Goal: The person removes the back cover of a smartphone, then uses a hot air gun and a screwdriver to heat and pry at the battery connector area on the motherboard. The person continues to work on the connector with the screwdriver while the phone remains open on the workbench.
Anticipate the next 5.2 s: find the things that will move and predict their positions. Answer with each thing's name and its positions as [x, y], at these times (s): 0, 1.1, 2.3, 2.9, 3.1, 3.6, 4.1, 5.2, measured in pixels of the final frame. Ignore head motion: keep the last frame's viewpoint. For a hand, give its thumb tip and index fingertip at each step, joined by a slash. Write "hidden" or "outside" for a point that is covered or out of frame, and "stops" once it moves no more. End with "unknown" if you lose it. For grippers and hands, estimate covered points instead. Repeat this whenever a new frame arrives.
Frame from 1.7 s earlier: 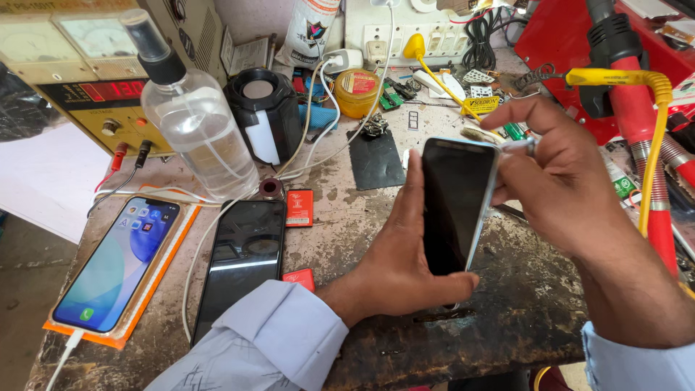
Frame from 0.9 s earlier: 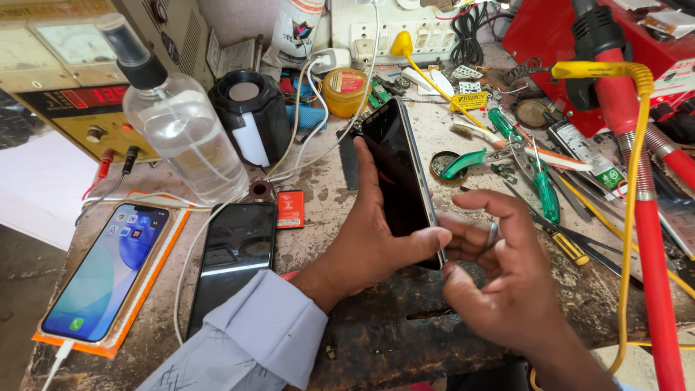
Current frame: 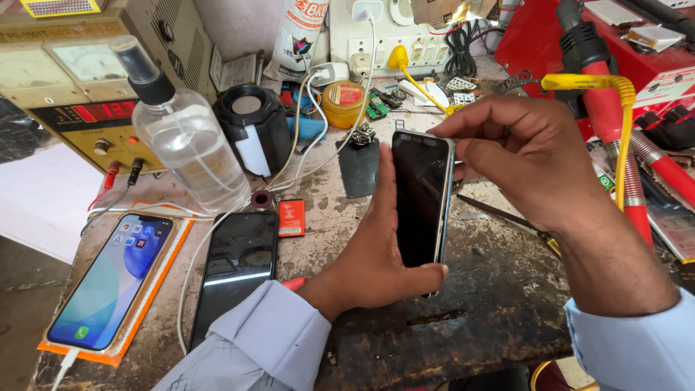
smartphone body with black screen and battery: [422, 206] [366, 186] [379, 192] [383, 198] [385, 200] [398, 204] [399, 204] [376, 207]
light blue phone back cover: [448, 204] [419, 183] [450, 189] [426, 198] [426, 198] [426, 198] [426, 198] [394, 187]
left hand: [439, 271]/[377, 145] [378, 188]/[398, 153] [354, 177]/[410, 179] [359, 183]/[412, 189] [365, 183]/[411, 197] [373, 180]/[429, 203] [377, 186]/[426, 207] [352, 169]/[414, 204]
right hand: [461, 144]/[444, 129] [422, 212]/[422, 144] [474, 205]/[477, 179] [421, 273]/[441, 220] [400, 242]/[412, 219] [412, 236]/[428, 212] [413, 240]/[428, 215] [405, 237]/[420, 196]

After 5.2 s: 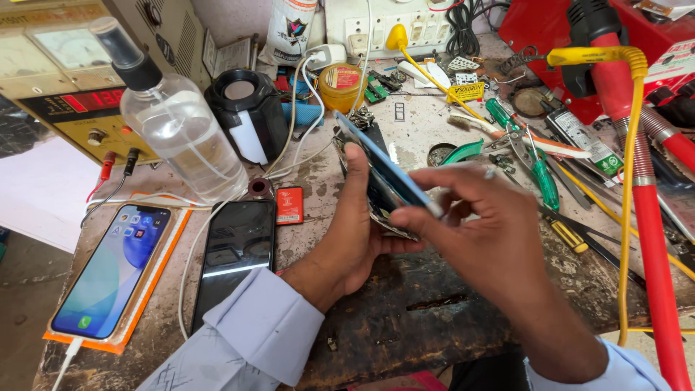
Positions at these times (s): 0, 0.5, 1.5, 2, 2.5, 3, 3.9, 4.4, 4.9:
smartphone body with black screen and battery: [374, 190] [374, 200] [385, 201] [385, 197] [384, 195] [368, 182] [389, 187] [401, 199] [411, 204]
light blue phone back cover: [387, 165] [371, 185] [378, 189] [380, 187] [380, 187] [363, 173] [386, 179] [390, 190] [396, 194]
left hand: [347, 152]/[414, 187] [317, 143]/[404, 170] [331, 155]/[420, 183] [378, 173]/[423, 188] [373, 161]/[424, 172] [397, 170]/[421, 185] [374, 172]/[421, 183] [380, 170]/[436, 194] [389, 178]/[443, 204]
right hand: [403, 219]/[418, 178] [393, 244]/[382, 190] [392, 224]/[393, 189] [392, 225]/[401, 199] [397, 226]/[412, 199] [397, 221]/[409, 202] [416, 224]/[425, 196] [407, 218]/[415, 192] [405, 219]/[420, 194]

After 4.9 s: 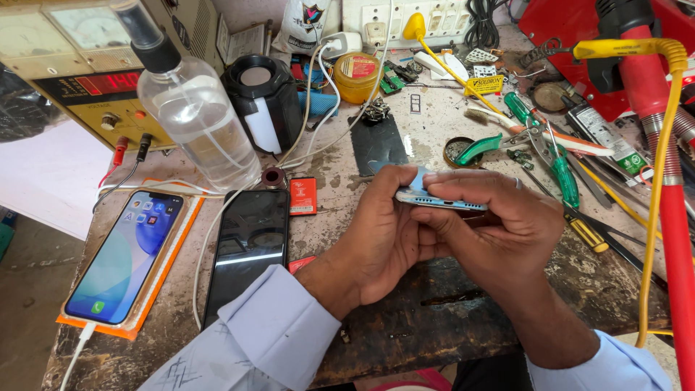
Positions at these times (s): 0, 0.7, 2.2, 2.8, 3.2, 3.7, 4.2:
smartphone body with black screen and battery: [429, 195] [427, 189] [391, 152] [392, 156] [399, 145] [407, 146] [398, 160]
light blue phone back cover: [421, 185] [424, 182] [398, 141] [402, 147] [416, 144] [426, 146] [468, 142]
left hand: [406, 167]/[462, 196] [406, 169]/[456, 190] [424, 153]/[410, 160] [431, 168]/[401, 163] [446, 187]/[403, 143] [460, 208]/[421, 133] [401, 188]/[421, 165]
right hand: [423, 210]/[440, 185] [425, 214]/[449, 187] [435, 220]/[434, 186] [435, 223]/[462, 174] [444, 235]/[466, 144] [452, 230]/[464, 145] [523, 166]/[499, 146]

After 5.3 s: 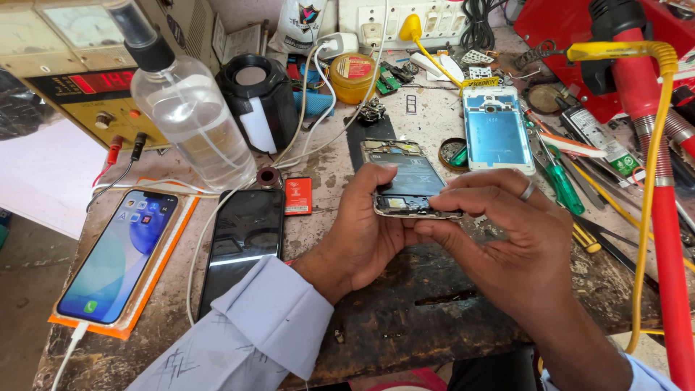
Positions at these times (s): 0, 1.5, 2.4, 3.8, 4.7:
smartphone body with black screen and battery: [406, 179] [433, 224] [421, 228] [419, 237] [419, 237]
red and black hot air gun: [627, 52] [627, 52] [629, 58] outside outside
yellow-handled screwdriver: [579, 234] [579, 234] [579, 234] hidden [393, 121]
long dark metal file: [581, 220] [581, 220] [581, 220] [564, 190] [529, 190]
left hand: [387, 164]/[423, 181] [429, 291]/[440, 193] [433, 273]/[444, 210] [590, 261]/[602, 251] [406, 121]/[393, 123]
right hand: [424, 229]/[439, 197] [448, 272]/[474, 200] [691, 83]/[616, 83] outside outside

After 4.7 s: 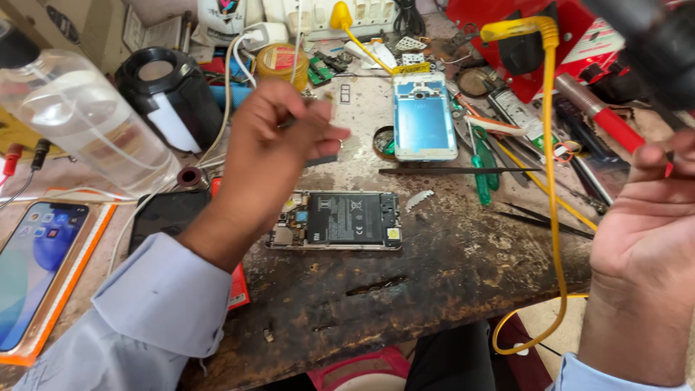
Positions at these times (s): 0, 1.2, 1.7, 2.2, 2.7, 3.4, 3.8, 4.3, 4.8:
yellow-handled screwdriver: [309, 109] [344, 166] [348, 171] [345, 172] [342, 173] [351, 176] stops
left hand: [322, 108]/[309, 110] [349, 176]/[356, 172] [355, 178]/[357, 172] [351, 183]/[349, 177] [350, 180]/[349, 174] [356, 183]/[354, 177] [358, 186]/[358, 177] [349, 180]/[348, 174] [353, 180]/[352, 177]

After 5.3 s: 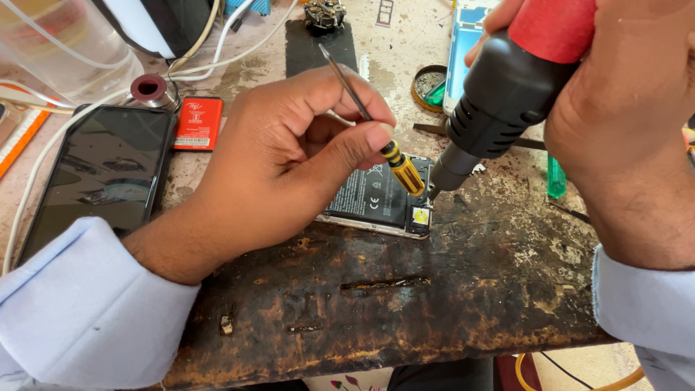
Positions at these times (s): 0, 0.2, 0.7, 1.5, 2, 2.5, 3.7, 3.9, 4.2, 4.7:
yellow-handled screwdriver: [378, 130] [382, 134] [382, 136] [383, 136] [411, 155] [403, 135] [417, 157] [420, 157] [429, 161] [410, 137]
left hand: [382, 135]/[381, 131] [386, 142]/[385, 137] [386, 146]/[385, 138] [384, 144]/[385, 138] [418, 161]/[415, 150] [411, 138]/[412, 125] [421, 158]/[420, 152] [425, 160]/[425, 150] [434, 165]/[439, 154] [417, 138]/[420, 119]

